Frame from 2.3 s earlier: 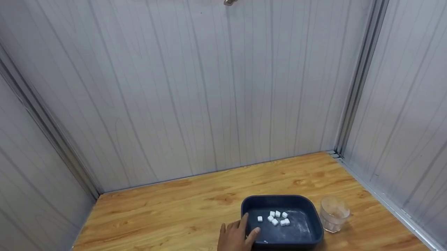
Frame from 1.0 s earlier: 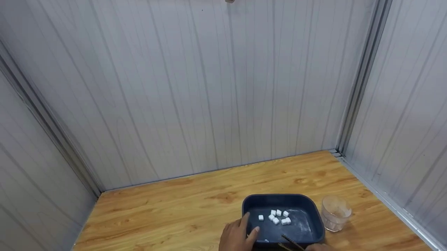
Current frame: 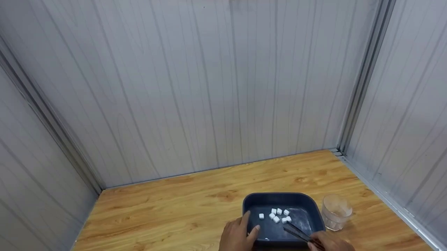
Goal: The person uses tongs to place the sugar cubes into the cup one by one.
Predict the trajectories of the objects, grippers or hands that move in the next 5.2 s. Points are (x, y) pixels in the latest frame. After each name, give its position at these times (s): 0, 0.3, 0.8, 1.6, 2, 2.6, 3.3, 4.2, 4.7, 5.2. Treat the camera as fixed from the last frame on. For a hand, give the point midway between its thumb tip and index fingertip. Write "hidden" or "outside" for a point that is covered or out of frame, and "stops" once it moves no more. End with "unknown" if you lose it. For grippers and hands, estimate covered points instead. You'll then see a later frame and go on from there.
metal tongs: (300, 234) (300, 233) (302, 231) (301, 227) (301, 225) stops
right hand: (308, 241) (307, 239) (306, 235) (305, 231) (304, 229) (303, 229) (301, 228) (301, 226) stops

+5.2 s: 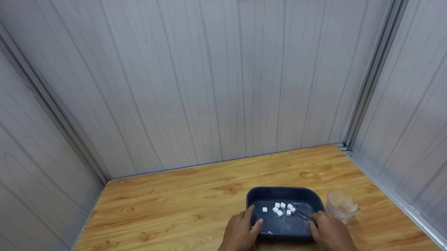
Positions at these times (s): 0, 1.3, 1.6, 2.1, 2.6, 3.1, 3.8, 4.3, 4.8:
metal tongs: (305, 217) (305, 216) (305, 216) (308, 215) (311, 213) (317, 210) (328, 207) (334, 205) (341, 205)
white sugar cube: (293, 209) (293, 210) (293, 209) (295, 208) (299, 205) (304, 202) (313, 197) (320, 195) (325, 194)
right hand: (307, 220) (309, 220) (310, 219) (313, 220) (316, 217) (321, 214) (332, 211) (339, 210) (345, 211)

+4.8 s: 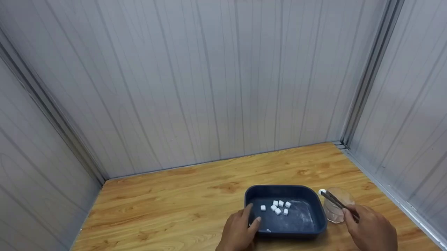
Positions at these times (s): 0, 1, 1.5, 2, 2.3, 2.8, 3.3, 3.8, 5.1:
metal tongs: (338, 202) (344, 204) (349, 205) (348, 206) (348, 206) (346, 206) (343, 204) (343, 204) (345, 202)
white sugar cube: (323, 192) (329, 192) (334, 194) (335, 197) (335, 199) (335, 200) (332, 200) (332, 200) (333, 204)
right hand: (342, 208) (349, 211) (355, 214) (354, 212) (354, 212) (351, 210) (350, 210) (350, 211) (350, 207)

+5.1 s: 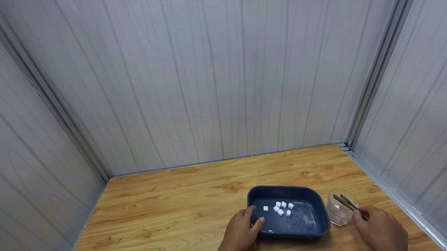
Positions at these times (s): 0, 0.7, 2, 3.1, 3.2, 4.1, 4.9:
metal tongs: (349, 204) (345, 202) (324, 207) (305, 213) (304, 213) (293, 214) (292, 216)
right hand: (354, 209) (351, 207) (329, 211) (307, 216) (306, 216) (297, 217) (295, 219)

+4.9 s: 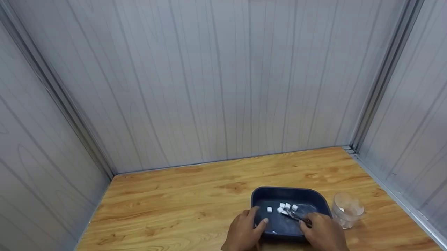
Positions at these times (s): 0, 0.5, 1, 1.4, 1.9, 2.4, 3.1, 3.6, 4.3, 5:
metal tongs: (297, 218) (296, 218) (296, 218) (296, 219) (296, 219) (297, 217) (301, 216) (306, 215) (311, 214) (320, 214)
white sugar cube: (284, 213) (284, 213) (284, 213) (284, 213) (285, 213) (286, 212) (289, 210) (294, 208) (298, 206) (306, 205)
right hand: (300, 221) (298, 222) (298, 223) (298, 222) (299, 221) (300, 221) (302, 219) (307, 219) (313, 216) (322, 216)

